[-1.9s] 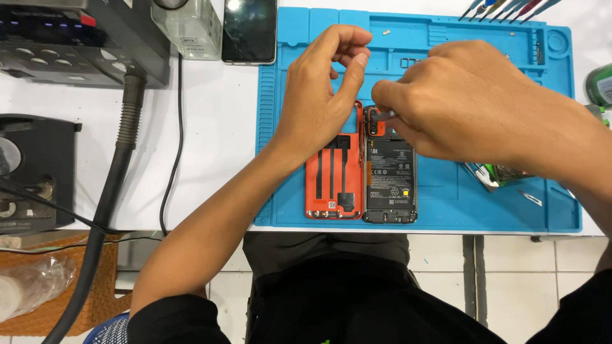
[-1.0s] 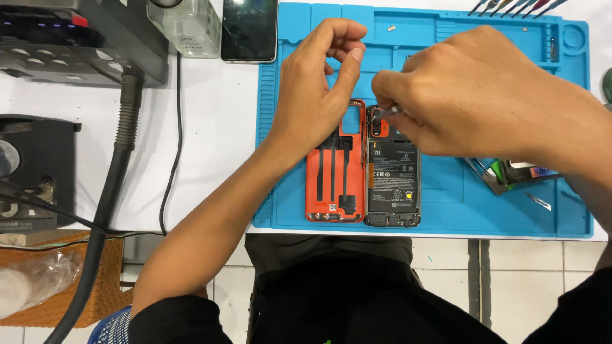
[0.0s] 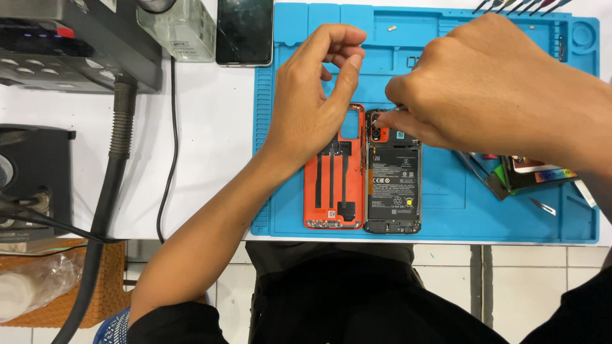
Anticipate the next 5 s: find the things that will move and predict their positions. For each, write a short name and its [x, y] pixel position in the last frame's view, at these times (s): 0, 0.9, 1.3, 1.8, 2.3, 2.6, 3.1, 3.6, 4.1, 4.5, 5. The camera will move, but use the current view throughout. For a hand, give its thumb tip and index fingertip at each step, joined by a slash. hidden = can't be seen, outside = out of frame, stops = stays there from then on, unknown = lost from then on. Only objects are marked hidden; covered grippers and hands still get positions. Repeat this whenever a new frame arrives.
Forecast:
silver precision screwdriver: [394, 111] [398, 111] [399, 110] [403, 105] [399, 110] [400, 112] [446, 82] [360, 65] [348, 77] [342, 86] [342, 86]
left hand: [356, 58]/[363, 42] [362, 62]/[369, 45] [362, 62]/[369, 47] [362, 61]/[370, 46] [362, 61]/[368, 44] [361, 60]/[369, 45] [356, 55]/[363, 40] [295, 20]/[307, 3] [318, 34]/[336, 23] [335, 44]/[337, 37] [315, 171]/[305, 155]
right hand: [392, 118]/[442, 105] [388, 130]/[427, 108] [384, 138]/[417, 106] [414, 113]/[400, 91] [401, 117]/[421, 99] [401, 115]/[412, 105] [441, 97]/[424, 81] [365, 70]/[358, 57] [368, 74]/[378, 57] [469, 166]/[464, 161] [420, 214]/[418, 190]

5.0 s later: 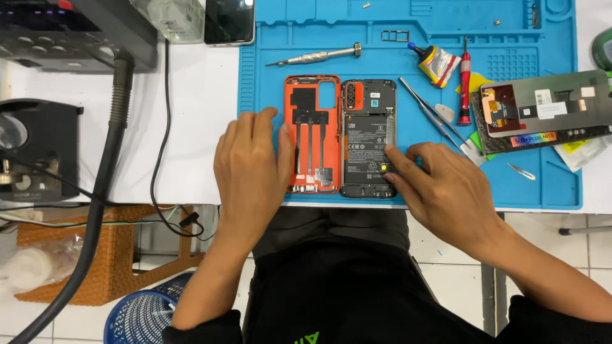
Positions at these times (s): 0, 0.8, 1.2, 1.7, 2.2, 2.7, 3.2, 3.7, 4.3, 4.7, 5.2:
orange phone back cover: [312, 135] [317, 132] [313, 128] [350, 123] [355, 123] [351, 124] [359, 114] [372, 113] [374, 115] [373, 119] [351, 126]
opened phone body: [369, 139] [369, 139] [369, 139] [369, 139] [369, 139] [372, 127] [383, 111] [394, 115] [390, 124] [382, 127] [363, 127]
left hand: [284, 128]/[275, 113] [295, 143]/[287, 127] [296, 151]/[300, 122] [362, 172]/[351, 132] [372, 173]/[345, 126] [379, 175]/[340, 127] [375, 170]/[339, 112] [378, 180]/[349, 114] [372, 204]/[354, 116] [371, 198]/[362, 117] [375, 178]/[356, 109]
right hand: [391, 175]/[388, 150] [388, 176]/[402, 147] [386, 173]/[400, 147] [390, 185]/[405, 147] [433, 160]/[421, 142] [374, 131]/[358, 109] [375, 135]/[371, 91] [383, 145]/[383, 95] [374, 173]/[387, 105] [363, 177]/[385, 115] [352, 176]/[376, 136]

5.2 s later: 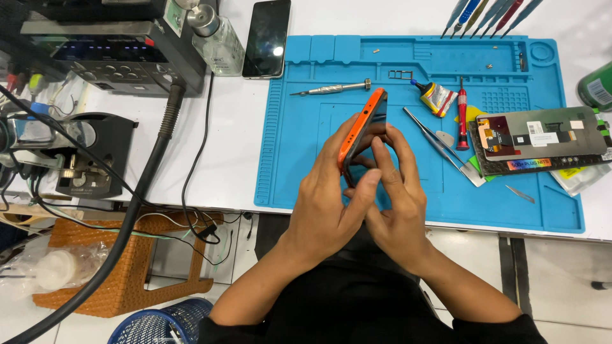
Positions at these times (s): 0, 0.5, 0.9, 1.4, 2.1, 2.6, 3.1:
orange phone back cover: [358, 139] [351, 148] [336, 143] [361, 158] [382, 153] [362, 147] [353, 144]
opened phone body: [368, 141] [364, 154] [353, 161] [355, 171] [380, 160] [365, 166] [349, 156]
left hand: [373, 172]/[359, 119] [358, 158]/[352, 125] [333, 155]/[335, 131] [350, 169]/[349, 148] [353, 171]/[350, 152] [329, 159]/[331, 144] [350, 158]/[338, 122]
right hand: [358, 184]/[377, 144] [360, 182]/[372, 156] [372, 157]/[373, 110] [370, 166]/[364, 143] [418, 153]/[406, 132] [393, 161]/[385, 133] [374, 162]/[374, 150]

